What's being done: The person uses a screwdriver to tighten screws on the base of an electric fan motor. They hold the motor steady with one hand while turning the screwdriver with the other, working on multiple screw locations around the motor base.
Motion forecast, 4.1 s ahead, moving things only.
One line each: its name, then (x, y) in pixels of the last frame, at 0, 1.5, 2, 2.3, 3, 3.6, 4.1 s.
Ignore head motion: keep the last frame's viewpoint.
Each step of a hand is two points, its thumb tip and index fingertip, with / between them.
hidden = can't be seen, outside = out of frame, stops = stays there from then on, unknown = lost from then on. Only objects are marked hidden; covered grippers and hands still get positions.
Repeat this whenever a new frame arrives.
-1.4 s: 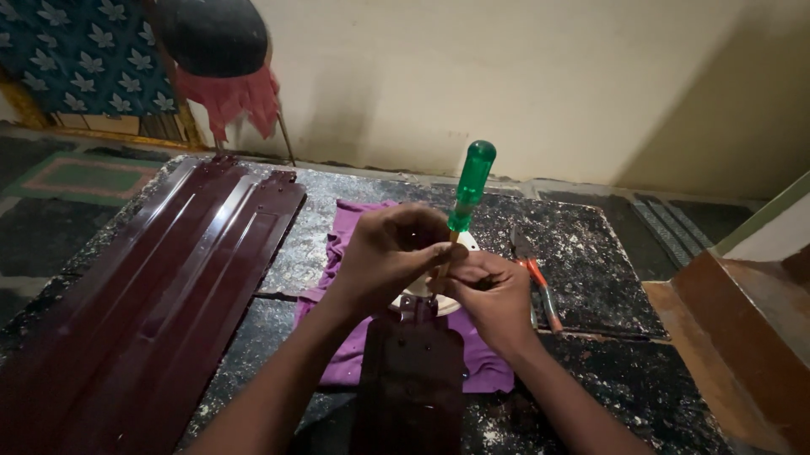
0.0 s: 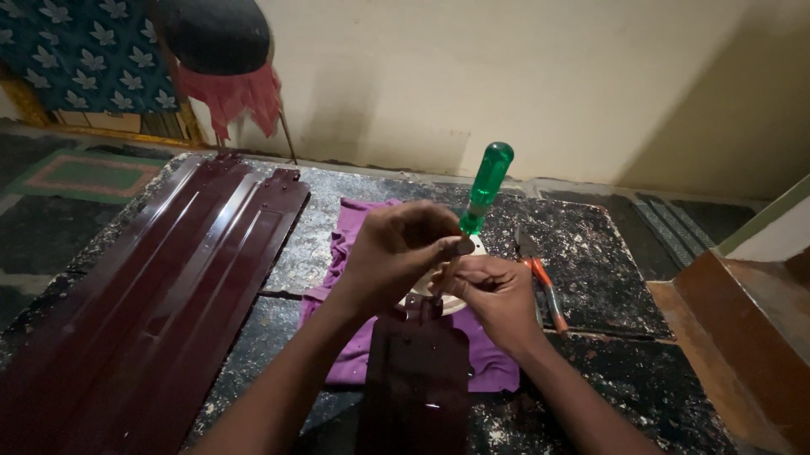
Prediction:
left hand: (457, 245)/(458, 235) (460, 248)/(464, 237) (460, 256)/(471, 242) stops

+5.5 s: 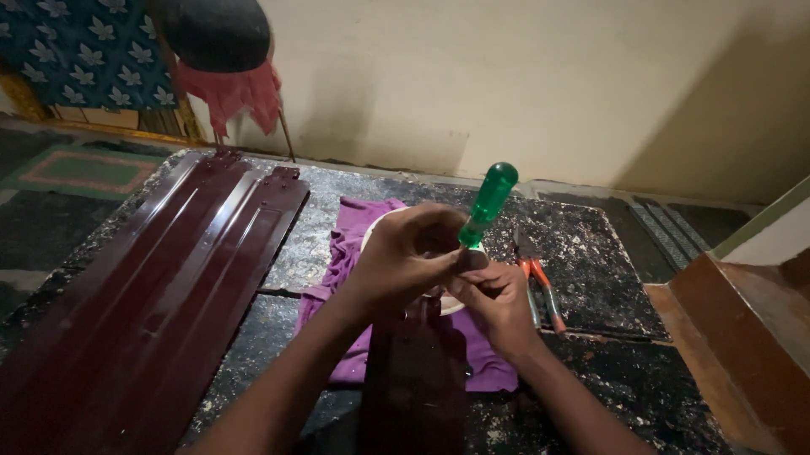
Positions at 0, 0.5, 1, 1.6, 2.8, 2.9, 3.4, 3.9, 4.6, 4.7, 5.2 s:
left hand: (469, 255)/(468, 228) (463, 255)/(467, 239) (464, 260)/(472, 245) (467, 258)/(466, 233) (467, 262)/(471, 249) (469, 262)/(471, 252) (471, 254)/(475, 237) (470, 257)/(468, 243) (459, 263)/(468, 245) (463, 264)/(471, 243) (471, 250)/(459, 237)

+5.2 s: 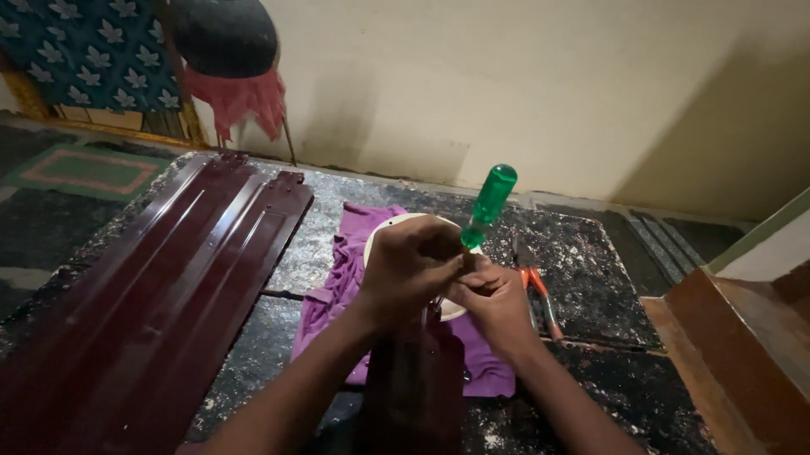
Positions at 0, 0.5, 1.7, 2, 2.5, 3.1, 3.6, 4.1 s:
green-handled screwdriver: (476, 233) (472, 234) hidden hidden hidden hidden (511, 263) (497, 249)
left hand: (471, 257)/(459, 244) (460, 262)/(468, 250) (498, 170)/(492, 222) (527, 181)/(511, 228) (553, 192)/(527, 217) (523, 172)/(516, 221) (514, 173)/(509, 233) (507, 158)/(513, 199)
right hand: (447, 287)/(442, 282) (449, 290)/(449, 289) (483, 271)/(470, 257) (481, 259)/(474, 243) (482, 261)/(468, 242) (480, 256)/(470, 241) (484, 257)/(473, 242) (490, 249)/(471, 241)

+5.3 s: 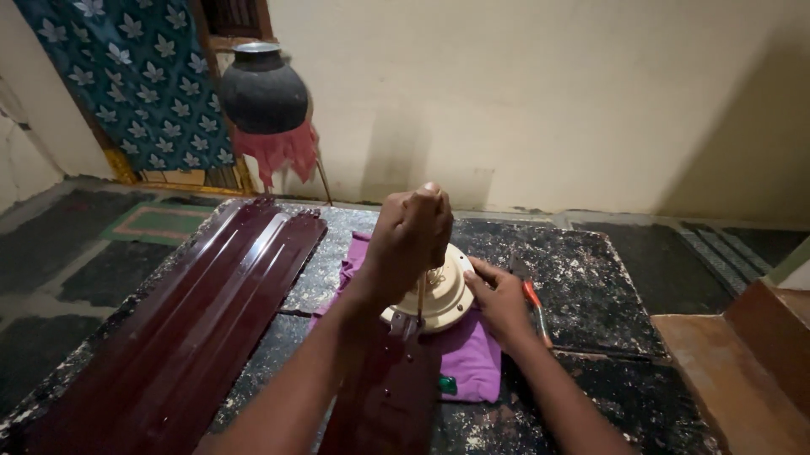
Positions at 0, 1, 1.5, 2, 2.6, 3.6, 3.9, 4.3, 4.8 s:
green-handled screwdriver: (421, 268) (424, 271) (425, 274) (417, 273) (414, 268) (469, 228) (467, 234) (460, 233) (457, 234)
left hand: (432, 184)/(431, 230) (411, 181)/(436, 225) (419, 177)/(428, 226) (415, 179)/(423, 227) (416, 176)/(416, 220) (492, 137)/(480, 187) (491, 147)/(478, 196) (484, 148)/(465, 194) (479, 146)/(464, 193)

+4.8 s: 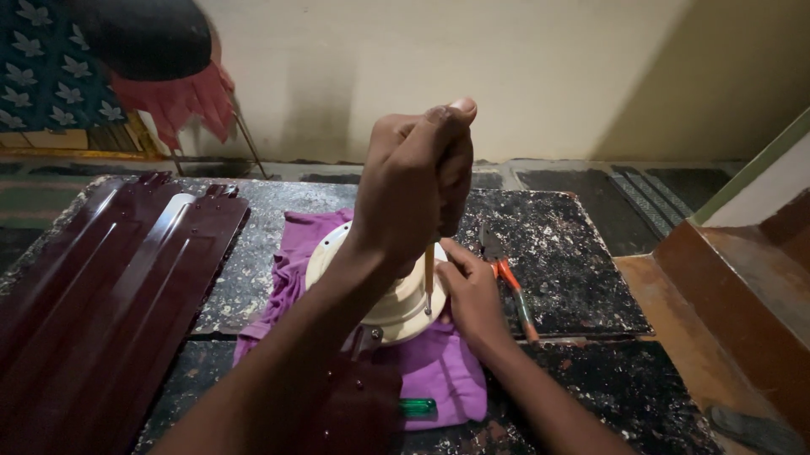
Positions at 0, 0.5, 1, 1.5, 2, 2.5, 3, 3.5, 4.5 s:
green-handled screwdriver: (430, 243) (432, 241) (443, 249) (438, 278) (440, 257) (442, 236) (435, 229) (440, 231) (449, 244)
cream fan motor with maroon blade attached: (383, 288) (381, 289) (383, 288) (371, 281) (372, 282) (379, 281) (379, 282) (362, 294) (362, 294)
left hand: (457, 102)/(437, 179) (463, 110)/(440, 184) (495, 148)/(476, 218) (500, 141)/(479, 215) (487, 138)/(483, 207) (452, 186)/(480, 178) (482, 191)/(484, 148) (491, 181)/(491, 143) (465, 207)/(504, 150)
right hand: (439, 262)/(427, 244) (438, 263)/(423, 253) (447, 253)/(430, 274) (438, 261)/(437, 258) (434, 269)/(443, 250) (438, 250)/(423, 258) (440, 254)/(432, 259) (461, 276)/(446, 273) (436, 293)/(436, 286)

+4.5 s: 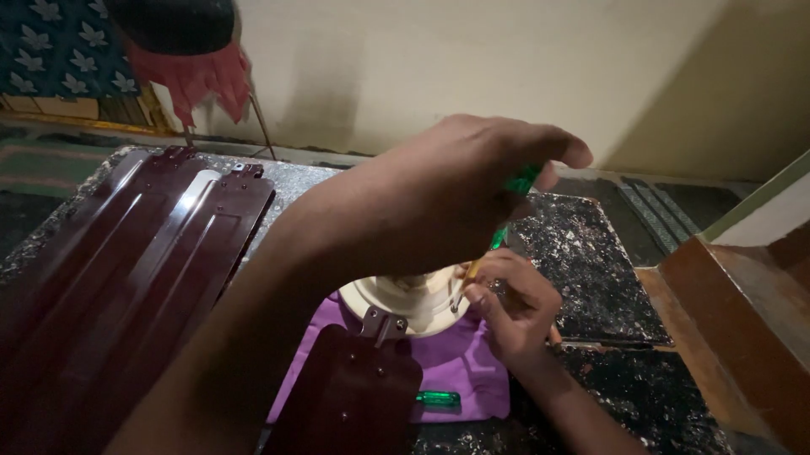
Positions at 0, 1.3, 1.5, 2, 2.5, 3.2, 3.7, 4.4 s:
green-handled screwdriver: (495, 240) (495, 235) (490, 230) (492, 230) (478, 242) (445, 254) stops
left hand: (527, 203)/(575, 147) (570, 200)/(525, 175) (578, 205)/(529, 170) (536, 200)/(563, 154) (543, 200)/(576, 161) (489, 229)/(499, 208) (478, 243)/(493, 219) (500, 221)/(515, 237)
right hand: (469, 288)/(469, 281) (459, 287)/(478, 277) (461, 286)/(476, 275) (469, 281)/(465, 271) (438, 296)/(435, 277) (428, 306)/(419, 283) (420, 310)/(416, 283) (418, 311)/(412, 295)

